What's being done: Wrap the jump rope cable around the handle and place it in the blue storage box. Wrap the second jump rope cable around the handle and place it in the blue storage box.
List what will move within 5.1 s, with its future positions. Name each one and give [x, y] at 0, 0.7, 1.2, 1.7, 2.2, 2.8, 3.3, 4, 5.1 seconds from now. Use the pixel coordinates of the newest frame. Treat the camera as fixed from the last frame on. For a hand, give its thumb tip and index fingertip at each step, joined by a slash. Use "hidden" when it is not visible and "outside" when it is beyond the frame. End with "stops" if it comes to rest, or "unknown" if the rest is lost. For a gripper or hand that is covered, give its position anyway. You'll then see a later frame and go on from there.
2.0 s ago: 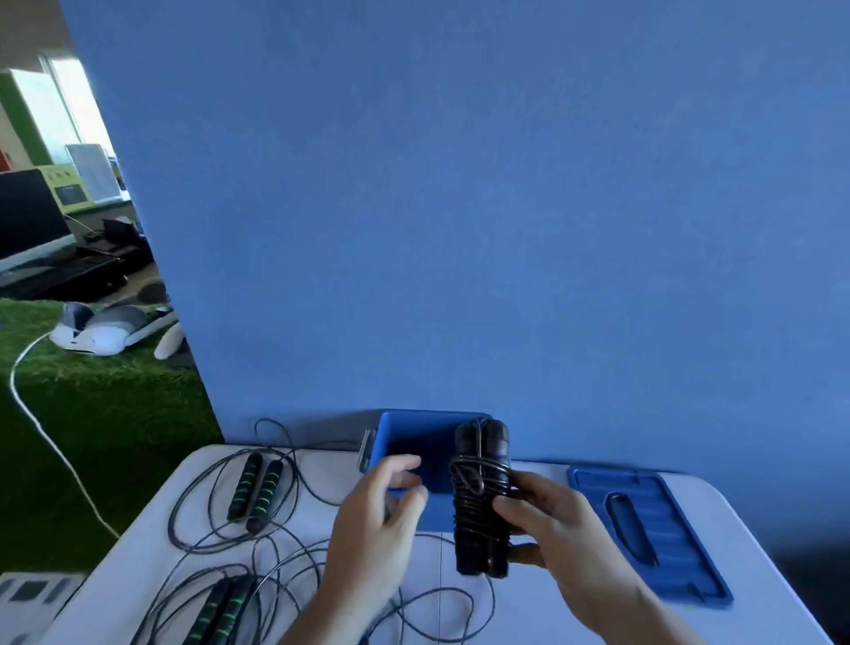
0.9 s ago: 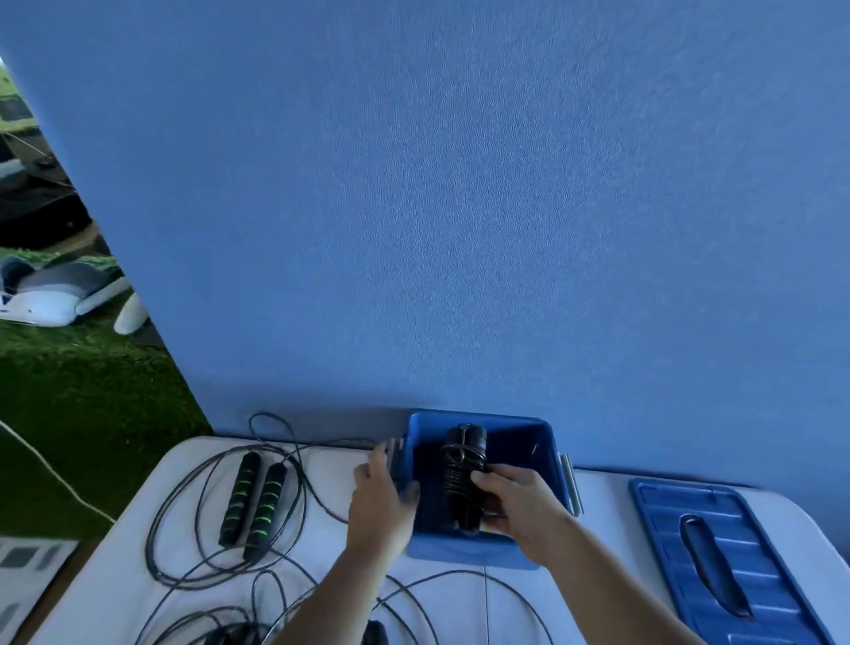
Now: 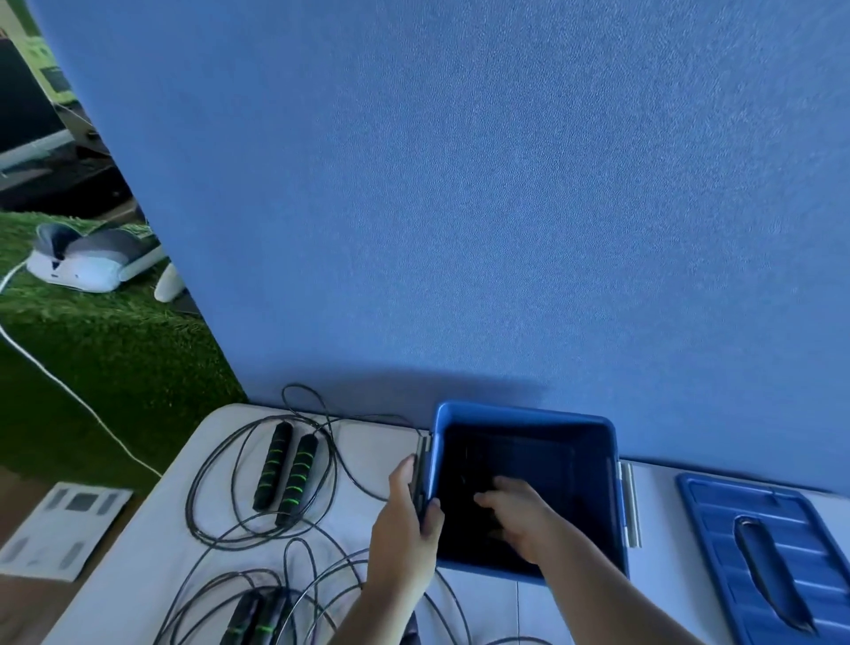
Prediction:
blue storage box: [526, 492] [525, 487] [521, 478] [522, 473] [524, 479] [526, 497] stops
black jump rope with ribbed foam handles: [410, 633] [410, 633] [410, 633] [410, 633] [410, 633] [410, 633] [410, 633] outside [443, 643]
left hand: [432, 498]/[411, 457] [431, 496]/[404, 457] [435, 498]/[402, 459] [444, 472]/[410, 446] [448, 479]/[413, 458] [383, 549]/[338, 506] outside/[344, 591] outside outside/[427, 638]
right hand: [477, 505]/[479, 499] [476, 493]/[493, 467] [578, 561]/[602, 509] [588, 531]/[607, 489] [570, 507]/[592, 463] [450, 558]/[460, 499] outside/[392, 609] outside [423, 613]/outside

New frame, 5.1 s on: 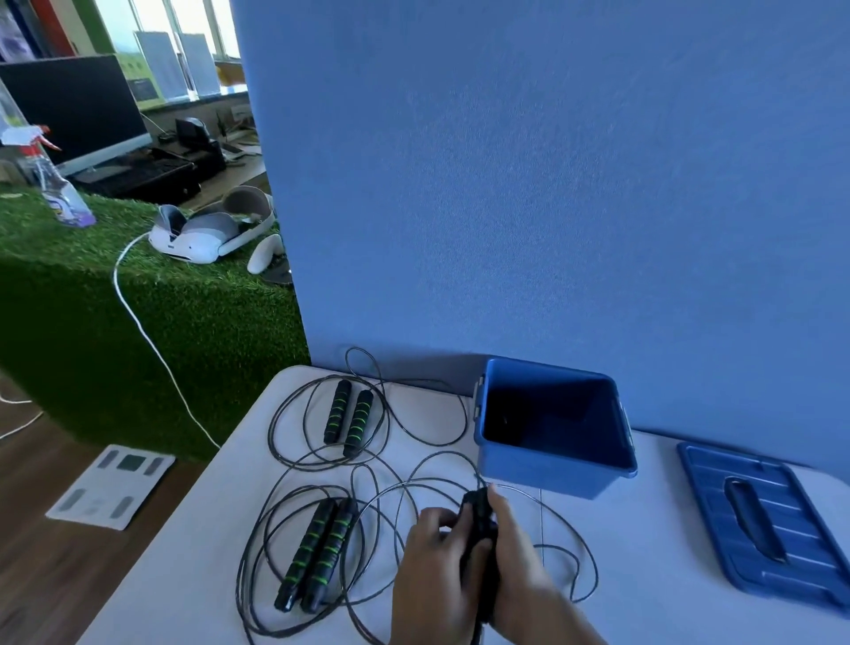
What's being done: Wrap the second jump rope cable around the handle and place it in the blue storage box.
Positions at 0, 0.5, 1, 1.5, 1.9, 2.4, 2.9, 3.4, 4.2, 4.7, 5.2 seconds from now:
black jump rope with ribbed foam handles: [479, 552] [539, 566] [730, 516] [815, 416] outside outside outside outside outside outside outside
left hand: [491, 544]/[486, 501] [505, 532]/[532, 539] [747, 398]/[756, 455] outside outside outside outside outside outside outside outside
right hand: [483, 487]/[444, 526] [524, 520]/[512, 542] [785, 546]/[802, 540] outside outside outside outside outside unknown

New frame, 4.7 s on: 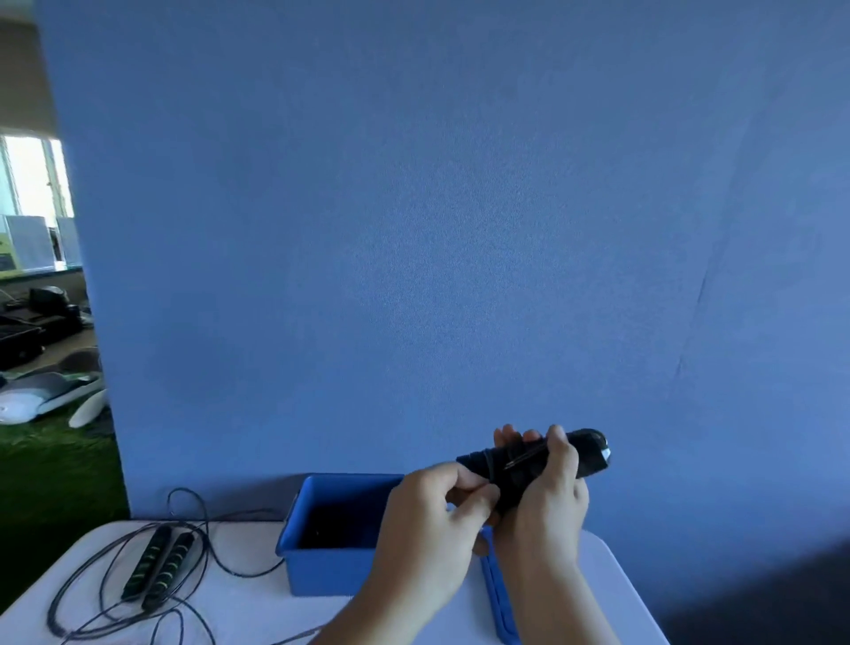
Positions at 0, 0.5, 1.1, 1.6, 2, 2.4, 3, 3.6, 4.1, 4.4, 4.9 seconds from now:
black jump rope with ribbed foam handles: [534, 465] [516, 445] [501, 465] [498, 498] [502, 498] [513, 462] [497, 435] [477, 422] [480, 428] [478, 451] [475, 484]
left hand: [489, 485]/[493, 505] [490, 482]/[486, 541] [463, 497]/[453, 519] [454, 478]/[433, 487] [458, 459]/[432, 484] [460, 444]/[460, 470] [463, 465]/[470, 501] [466, 479]/[476, 507] [480, 487]/[473, 487] [447, 499]/[463, 518] [437, 475]/[428, 494]
right hand: [546, 429]/[528, 429] [561, 395]/[521, 405] [558, 405]/[504, 415] [521, 443]/[488, 448] [518, 443]/[494, 467] [523, 418]/[496, 436] [512, 408]/[486, 407] [505, 379]/[459, 366] [532, 389]/[477, 381] [530, 393]/[464, 405] [495, 420]/[455, 442]

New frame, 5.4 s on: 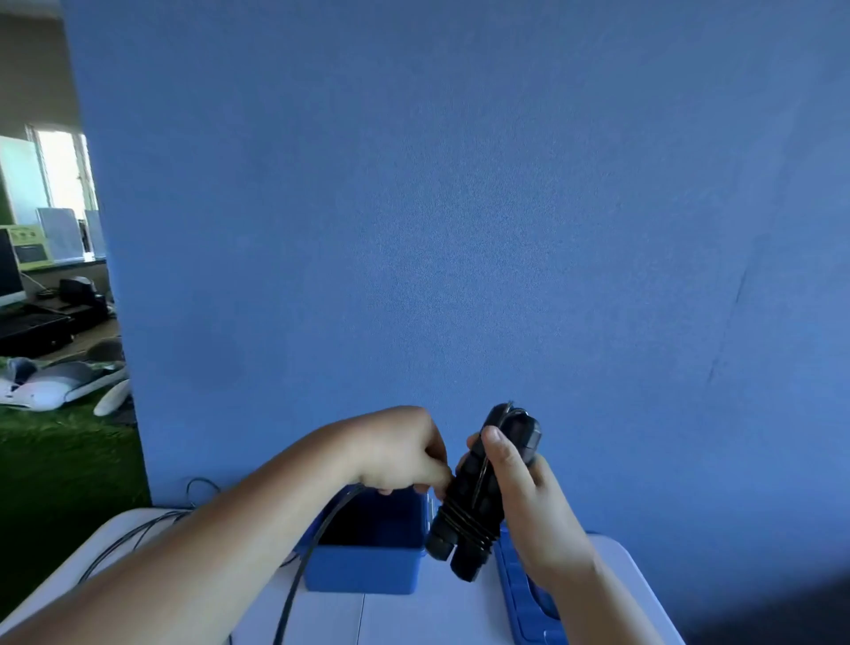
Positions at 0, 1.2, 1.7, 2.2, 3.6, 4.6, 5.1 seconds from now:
black jump rope with ribbed foam handles: [483, 491] [513, 438] [494, 427] [475, 413] [458, 495] [437, 443] [450, 445]
left hand: [449, 483]/[430, 493] [493, 450]/[483, 461] [479, 436]/[474, 413] [462, 419]/[457, 408] [441, 469]/[433, 486] [424, 421]/[423, 450] [429, 419]/[429, 441]
right hand: [486, 430]/[463, 454] [531, 409]/[514, 412] unknown

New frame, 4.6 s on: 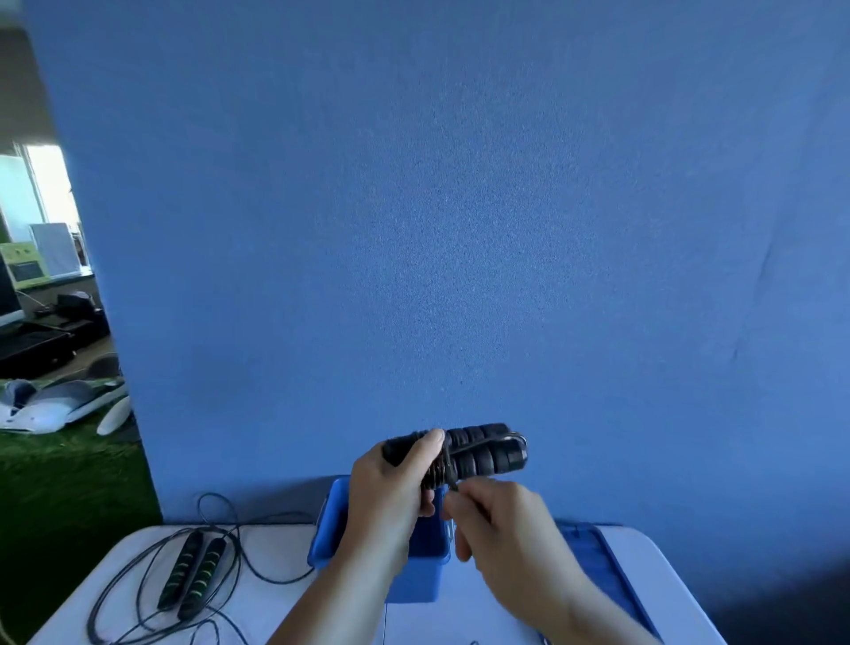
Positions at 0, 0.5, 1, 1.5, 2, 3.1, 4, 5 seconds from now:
black jump rope with ribbed foam handles: [457, 455] [471, 457] [493, 487] [489, 521] [467, 485] [487, 477] [485, 513] [466, 469]
left hand: [440, 431]/[442, 463] [447, 429]/[448, 453] [479, 455]/[464, 478] [475, 488]/[465, 511] [454, 457]/[435, 485] [461, 447]/[453, 473] [466, 477]/[451, 498] [444, 439]/[434, 468]
right hand: [455, 497]/[458, 536] [469, 500]/[470, 540] [507, 512]/[510, 512] [475, 444]/[518, 444] [482, 460]/[488, 496] [502, 525]/[512, 568] [481, 432]/[523, 446] [497, 530]/[492, 567]

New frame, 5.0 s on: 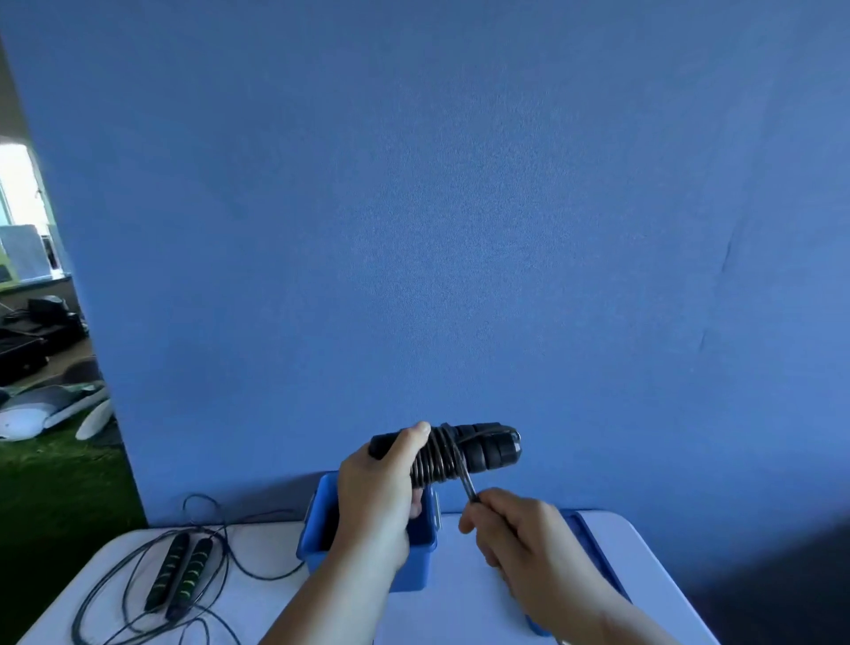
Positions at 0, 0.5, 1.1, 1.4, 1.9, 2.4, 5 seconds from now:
black jump rope with ribbed foam handles: [448, 452] [464, 453] [486, 491] [477, 488] [459, 483] [467, 470] [502, 536]
left hand: [427, 426]/[417, 453] [440, 430]/[431, 451] [468, 463]/[459, 483] [465, 461]/[451, 479] [442, 461]/[435, 477] [459, 443]/[448, 442] unknown
right hand: [478, 508]/[473, 542] [485, 508]/[497, 556] [492, 423]/[522, 444] [484, 418]/[497, 450] [480, 441]/[507, 468] [497, 413]/[514, 435] [487, 460]/[530, 446]

